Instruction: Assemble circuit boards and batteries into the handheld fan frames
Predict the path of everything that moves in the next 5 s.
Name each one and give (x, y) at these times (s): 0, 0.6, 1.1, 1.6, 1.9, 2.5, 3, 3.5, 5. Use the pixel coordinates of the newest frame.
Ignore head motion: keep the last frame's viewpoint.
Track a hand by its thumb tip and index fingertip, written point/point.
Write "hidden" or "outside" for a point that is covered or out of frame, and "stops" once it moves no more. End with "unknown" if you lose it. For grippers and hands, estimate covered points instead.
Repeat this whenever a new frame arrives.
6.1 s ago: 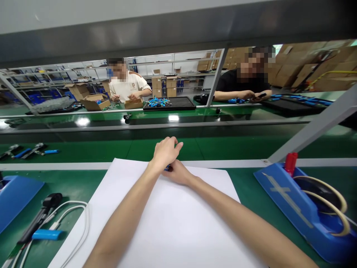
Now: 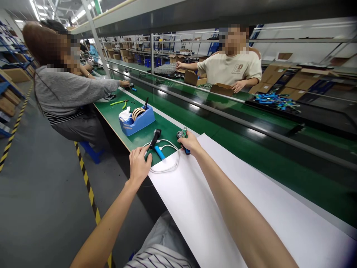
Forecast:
open fan frame with circuit board and blue battery: (184, 140) (174, 140) stops
black handheld fan with loose blue battery: (155, 139) (155, 140) (154, 139) (155, 137) (157, 134) (166, 143) (166, 143) (156, 135) (163, 140)
black fan frame with dangling board and battery: (340, 183) (340, 183) (340, 183) (340, 183) (340, 183) (340, 183) (340, 183) (340, 183) (279, 146)
left hand: (149, 154)/(150, 146) (149, 154)/(150, 146) (150, 147)/(149, 143) (155, 142)/(153, 138) (154, 142)/(154, 137) (161, 152)/(163, 147) (161, 152)/(163, 147) (156, 141)/(156, 137) (268, 150)/(254, 147)
right hand: (178, 140)/(179, 134) (171, 143)/(178, 137) (182, 139)/(184, 142) (209, 157)/(206, 159) (210, 159)/(207, 158) (170, 156)/(167, 143) (174, 153)/(165, 144) (192, 155)/(187, 148) (271, 181)/(265, 184)

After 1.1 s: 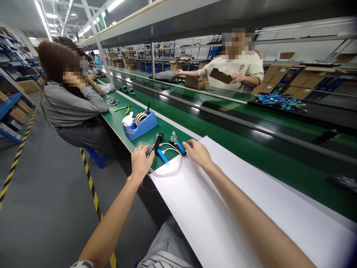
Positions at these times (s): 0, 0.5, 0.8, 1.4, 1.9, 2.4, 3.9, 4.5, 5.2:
black handheld fan with loose blue battery: (157, 143) (158, 140) (159, 138) (168, 146) (169, 147) (159, 139) (165, 143) stops
black fan frame with dangling board and battery: (346, 182) (346, 182) (346, 182) (346, 182) (346, 182) (346, 182) (284, 147) outside outside
left hand: (153, 151)/(152, 147) (157, 146)/(156, 142) (157, 146)/(157, 141) (164, 156)/(165, 150) (164, 155)/(165, 151) (159, 145)/(159, 141) (274, 152)/(260, 149) (298, 137)/(303, 129) outside
right hand: (185, 143)/(186, 145) (213, 160)/(210, 162) (214, 162)/(211, 161) (173, 159)/(169, 147) (177, 157)/(168, 148) (195, 158)/(189, 151) (279, 184)/(272, 188) (294, 154)/(310, 141) outside

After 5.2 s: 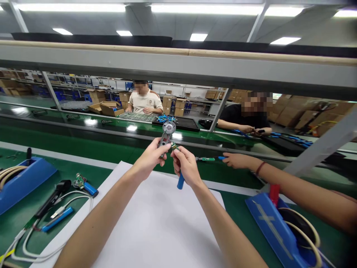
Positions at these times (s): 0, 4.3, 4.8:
white coiled USB cable with yellow tag: (56, 226) (57, 217) (64, 190)
black fan frame with dangling board and battery: (167, 138) (166, 212) (177, 213)
left hand: (171, 145)/(169, 143) (77, 235)/(72, 235) (48, 178)/(47, 180)
right hand: (174, 149)/(174, 157) (172, 214)/(170, 218) (180, 217)/(177, 218)

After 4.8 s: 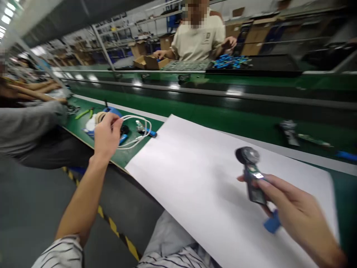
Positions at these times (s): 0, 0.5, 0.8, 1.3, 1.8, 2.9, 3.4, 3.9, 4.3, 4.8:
white coiled USB cable with yellow tag: (132, 132) (181, 164) (218, 188) stops
black fan frame with dangling board and battery: (252, 175) outside outside (312, 119) (278, 71) (306, 75) (346, 60) outside (240, 70) (227, 93)
right hand: (253, 179)/(242, 179) outside outside (345, 132)/(299, 147) (329, 76)/(302, 80) (296, 95)/(292, 93) unknown

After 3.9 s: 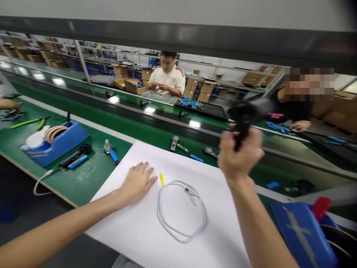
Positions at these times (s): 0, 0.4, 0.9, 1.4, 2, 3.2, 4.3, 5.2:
black fan frame with dangling board and battery: (244, 123) (208, 113) (205, 123) (213, 129) (228, 141) (188, 126) stops
black fan frame with dangling board and battery: (211, 153) (211, 153) (211, 153) (211, 153) (211, 153) (181, 142) (203, 123) (202, 137)
left hand: (157, 174)/(157, 167) (206, 116)/(198, 118) (192, 126)/(191, 128) (201, 134)/(198, 136) unknown
right hand: (219, 129)/(223, 124) (187, 124)/(191, 114) (198, 131)/(198, 137) (207, 137)/(204, 138) (219, 147)/(216, 147) (186, 145)/(186, 144) (205, 135)/(201, 142) (203, 144)/(200, 150)

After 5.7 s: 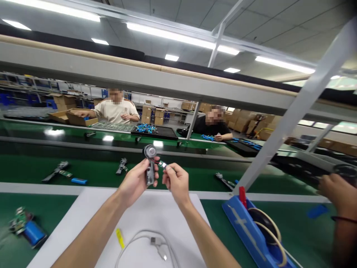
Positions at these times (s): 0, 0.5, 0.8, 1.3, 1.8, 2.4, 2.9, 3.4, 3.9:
left hand: (150, 160)/(157, 160) (153, 161)/(159, 159) (153, 160)/(160, 158) (154, 161)/(157, 156) (159, 166)/(154, 160) (157, 165)/(154, 160) (157, 167)/(153, 162) (158, 168)/(154, 164) (161, 171)/(154, 168)
right hand: (165, 166)/(164, 173) (166, 168)/(165, 176) (167, 168)/(165, 176) (163, 167)/(158, 167) (157, 172)/(150, 168) (150, 182)/(149, 173) (150, 182)/(149, 179) (150, 183)/(150, 179) (151, 180)/(152, 177)

